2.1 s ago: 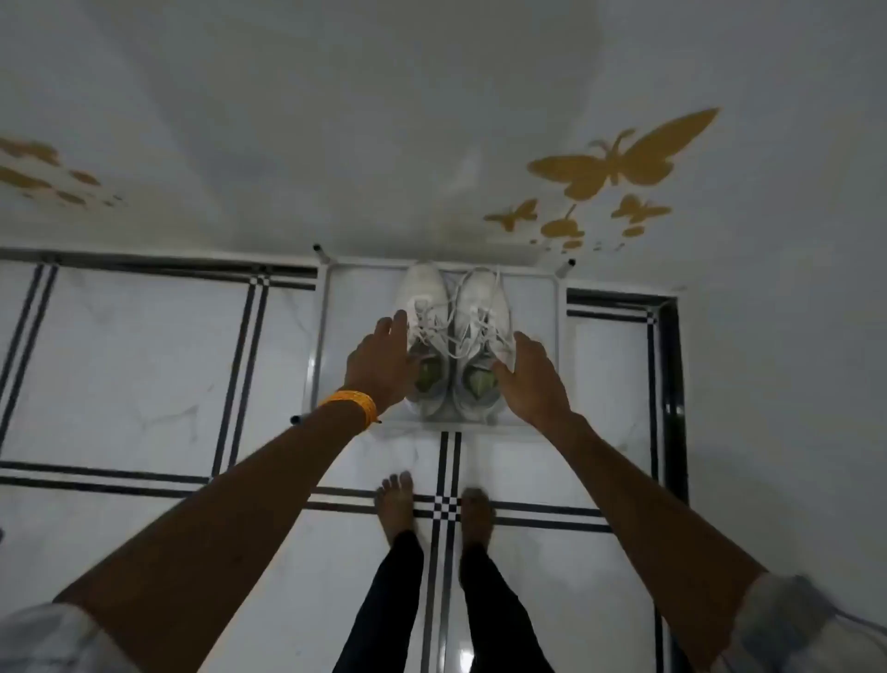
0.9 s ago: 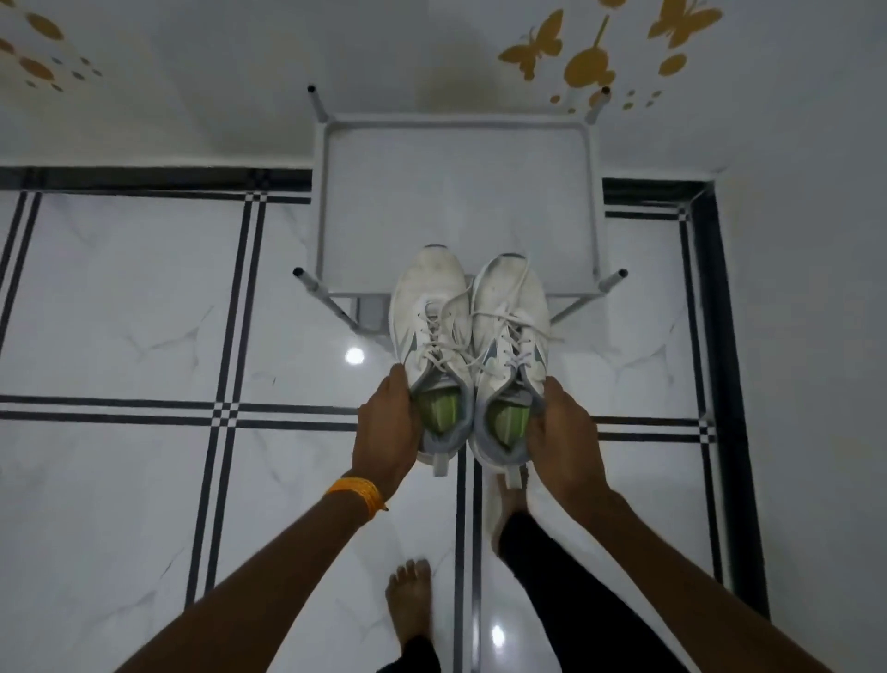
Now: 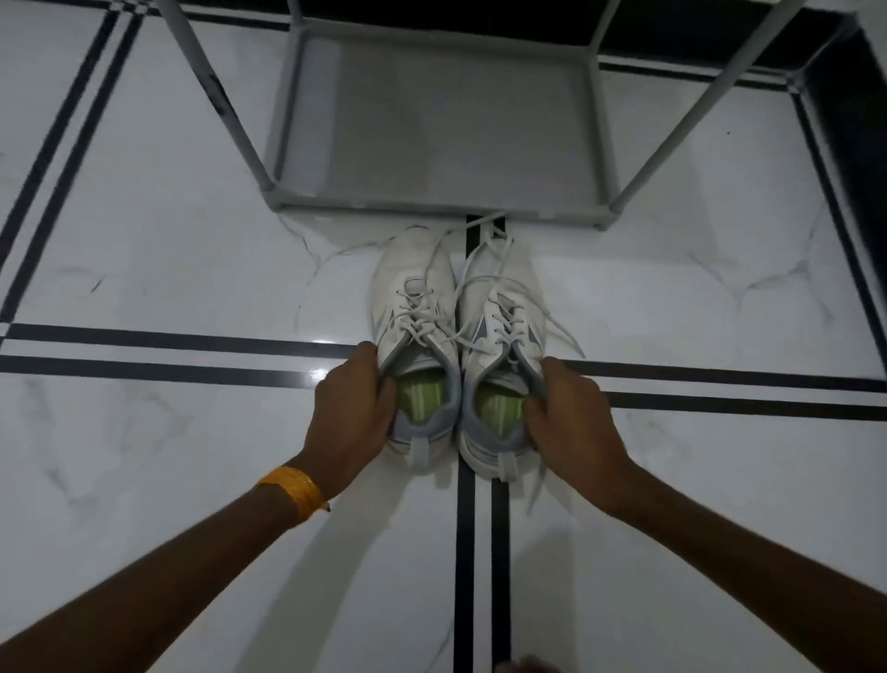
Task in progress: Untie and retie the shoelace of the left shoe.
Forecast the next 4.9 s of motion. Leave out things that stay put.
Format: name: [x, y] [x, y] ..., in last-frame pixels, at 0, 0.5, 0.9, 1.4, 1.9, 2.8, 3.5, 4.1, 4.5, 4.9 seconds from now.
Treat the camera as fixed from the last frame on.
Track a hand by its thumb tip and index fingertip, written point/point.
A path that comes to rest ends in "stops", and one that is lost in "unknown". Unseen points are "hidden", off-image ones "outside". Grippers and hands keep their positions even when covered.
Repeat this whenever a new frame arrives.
white and grey sneaker: [417, 347] [418, 374] [417, 377] [416, 377] [415, 407] [419, 415] [419, 411] [418, 412] [417, 382] [417, 368]
white and grey sneaker: [499, 357] [506, 402] stops
left hand: [389, 370]/[382, 376] [416, 347]/[427, 333] [401, 345]/[392, 339] [416, 359]/[372, 370] [355, 230]/[311, 266] [469, 207]/[439, 271] [458, 261]/[444, 221] [423, 203]/[441, 257] [325, 272]/[281, 291] [365, 326]/[364, 310]
right hand: [531, 393]/[535, 389] [454, 356]/[440, 342] [447, 350]/[449, 358] [432, 361]/[464, 367] [492, 315]/[537, 324] [437, 270]/[448, 275] [538, 107]/[529, 110] [427, 253]/[437, 255] [560, 297]/[586, 288] [515, 311]/[522, 284]

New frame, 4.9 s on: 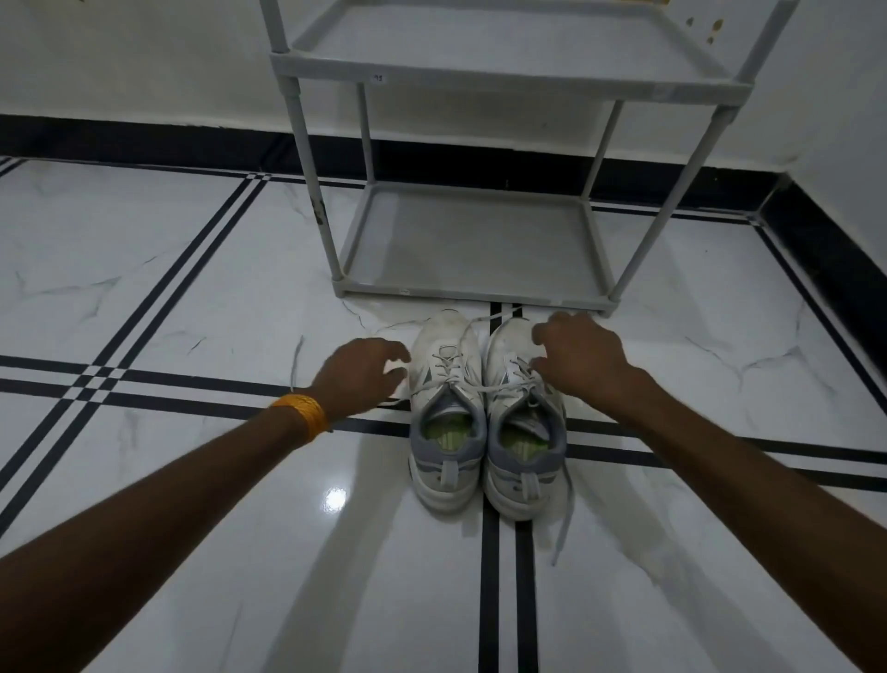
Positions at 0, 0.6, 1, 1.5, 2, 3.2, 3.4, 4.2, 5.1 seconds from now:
left hand: [406, 368]/[405, 359] [404, 405]/[419, 376] [407, 405]/[420, 379] [421, 343]/[430, 366] [433, 344]/[448, 347] [459, 366]/[446, 366] [456, 374]/[446, 369] [446, 359]/[447, 364] [439, 358]/[447, 360]
right hand: [530, 359]/[535, 341] [505, 396]/[497, 388] [501, 401]/[492, 387] [468, 344]/[458, 361] [465, 358]/[456, 351] [461, 364]/[445, 356] [464, 367]/[448, 363] [462, 363]/[455, 353] [454, 362]/[463, 364]

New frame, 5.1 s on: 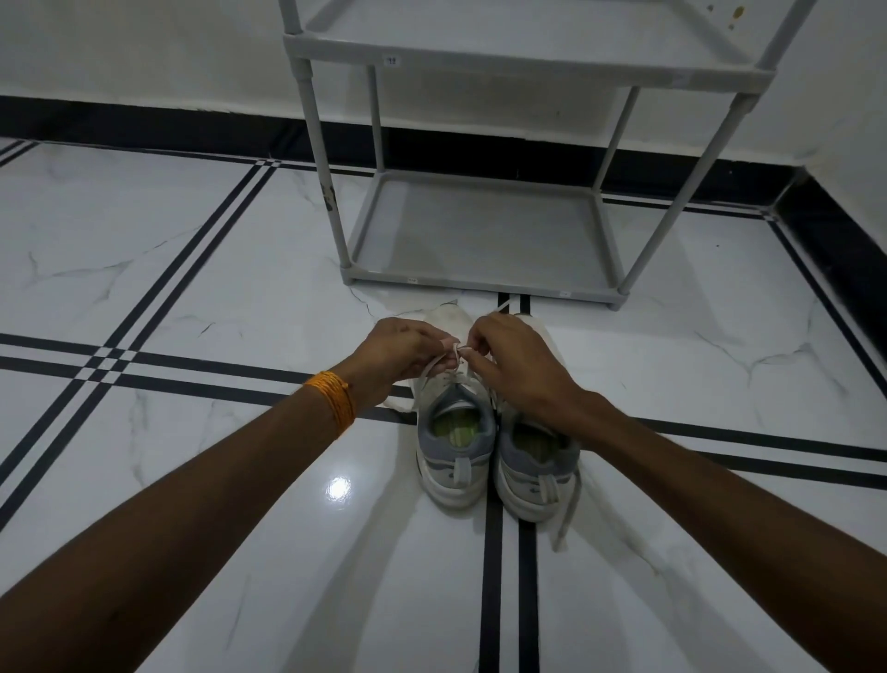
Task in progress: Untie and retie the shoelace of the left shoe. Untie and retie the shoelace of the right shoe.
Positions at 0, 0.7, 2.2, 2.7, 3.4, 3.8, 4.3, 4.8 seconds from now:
white and grey sneaker: [455, 405] [453, 403] [455, 403] [453, 405] [447, 407] [423, 406] [432, 406] [432, 406]
left hand: [447, 345]/[455, 347] [425, 375]/[421, 373] [429, 351]/[433, 319] [433, 369]/[425, 372] [427, 361]/[416, 385] [413, 352]/[398, 366] [517, 395]/[513, 396] [525, 400]/[516, 394]
right hand: [462, 349]/[472, 351] [504, 374]/[512, 381] [465, 360]/[467, 332] [481, 384]/[482, 394] [485, 400]/[481, 389] [455, 395]/[457, 388] [582, 397]/[576, 410] [553, 406]/[579, 414]

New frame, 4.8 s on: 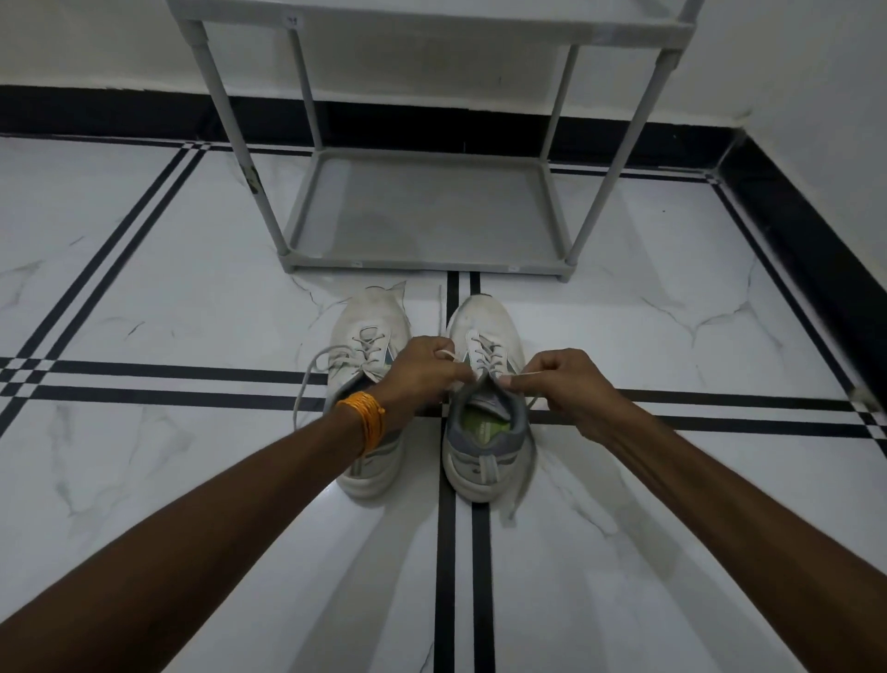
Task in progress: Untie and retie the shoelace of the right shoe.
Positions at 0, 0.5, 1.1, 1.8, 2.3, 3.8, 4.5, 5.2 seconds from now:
left hand: [470, 379]/[459, 375] [483, 385]/[463, 370] [475, 320]/[452, 338] [525, 303]/[489, 324] [500, 264]/[504, 296] [487, 281]/[480, 299] [444, 348]/[448, 338] [457, 358]/[457, 355]
right hand: [496, 383]/[522, 389] [492, 391]/[529, 387] [509, 311]/[514, 340] [528, 294]/[522, 303] [488, 303]/[505, 314] [501, 305]/[515, 311] [544, 383]/[559, 366] [517, 358]/[513, 361]

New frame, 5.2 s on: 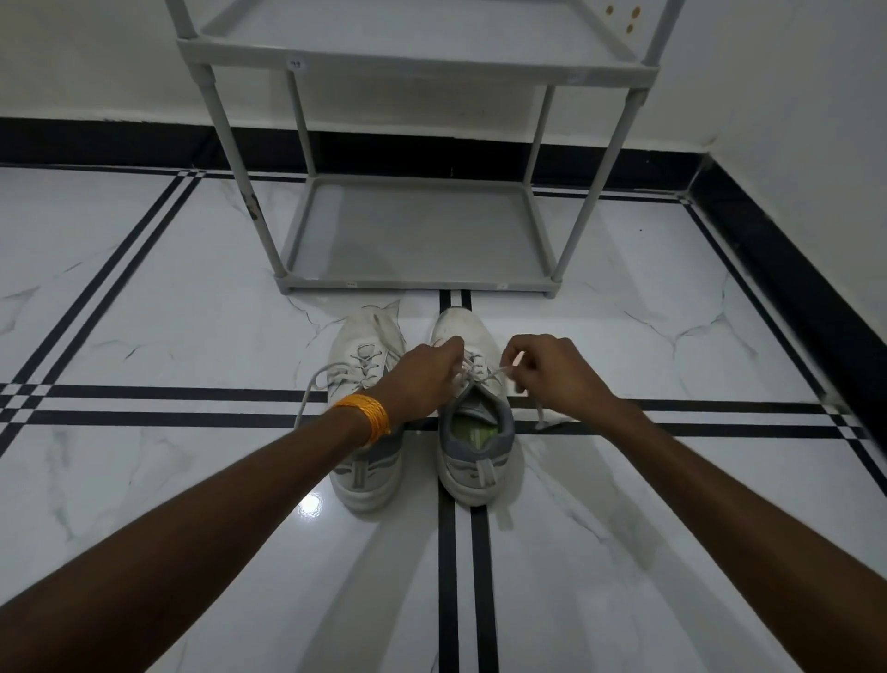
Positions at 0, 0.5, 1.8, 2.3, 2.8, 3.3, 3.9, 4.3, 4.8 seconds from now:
left hand: [453, 372]/[452, 369] [457, 366]/[449, 372] [455, 317]/[465, 341] [466, 332]/[474, 330] [479, 358]/[473, 341] [472, 344]/[464, 345] [463, 349]/[479, 339] [465, 349]/[475, 371] [456, 344]/[465, 352]
right hand: [510, 370]/[506, 373] [494, 389]/[487, 377] [503, 317]/[485, 329] [489, 337]/[480, 325] [480, 355]/[479, 347] [476, 353]/[473, 339] [486, 350]/[481, 364] [485, 350]/[475, 348] [473, 346]/[472, 348]

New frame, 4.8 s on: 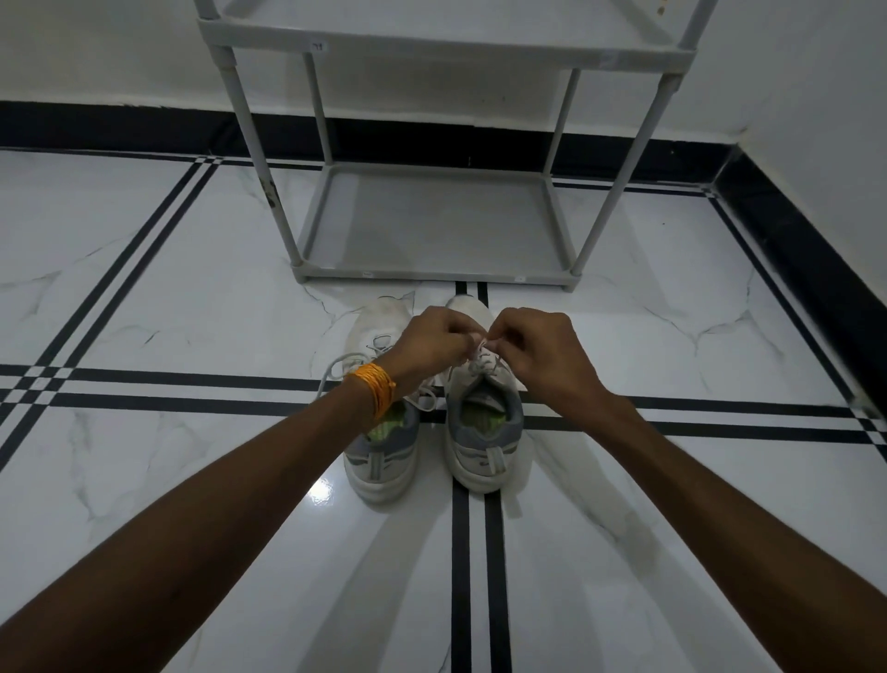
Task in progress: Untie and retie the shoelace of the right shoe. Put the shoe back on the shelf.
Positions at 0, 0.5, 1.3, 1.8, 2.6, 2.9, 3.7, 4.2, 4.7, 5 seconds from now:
white and grey sneaker: [381, 402] [381, 402] [381, 402] [381, 402] [381, 402] [381, 402] [381, 402] [381, 402] [398, 381] [411, 332]
white and grey sneaker: [482, 394] [481, 392] [479, 392] [480, 394] [481, 393] [480, 393] [479, 396] [481, 396] [472, 382] [493, 346]
left hand: [473, 336]/[482, 345] [425, 369]/[425, 358] [424, 369]/[420, 355] [478, 370]/[490, 364] [461, 356]/[466, 334] [478, 371]/[472, 370] [467, 351]/[450, 364] [423, 360]/[414, 324] [379, 384]/[370, 342] [403, 355]/[380, 302]
right hand: [491, 339]/[491, 341] [558, 388]/[547, 393] [566, 399]/[553, 403] [484, 370]/[483, 335] [504, 378]/[514, 370] [510, 404]/[509, 376] [521, 396]/[521, 384] [510, 376]/[527, 358] [499, 389]/[504, 381] [523, 365]/[523, 332]

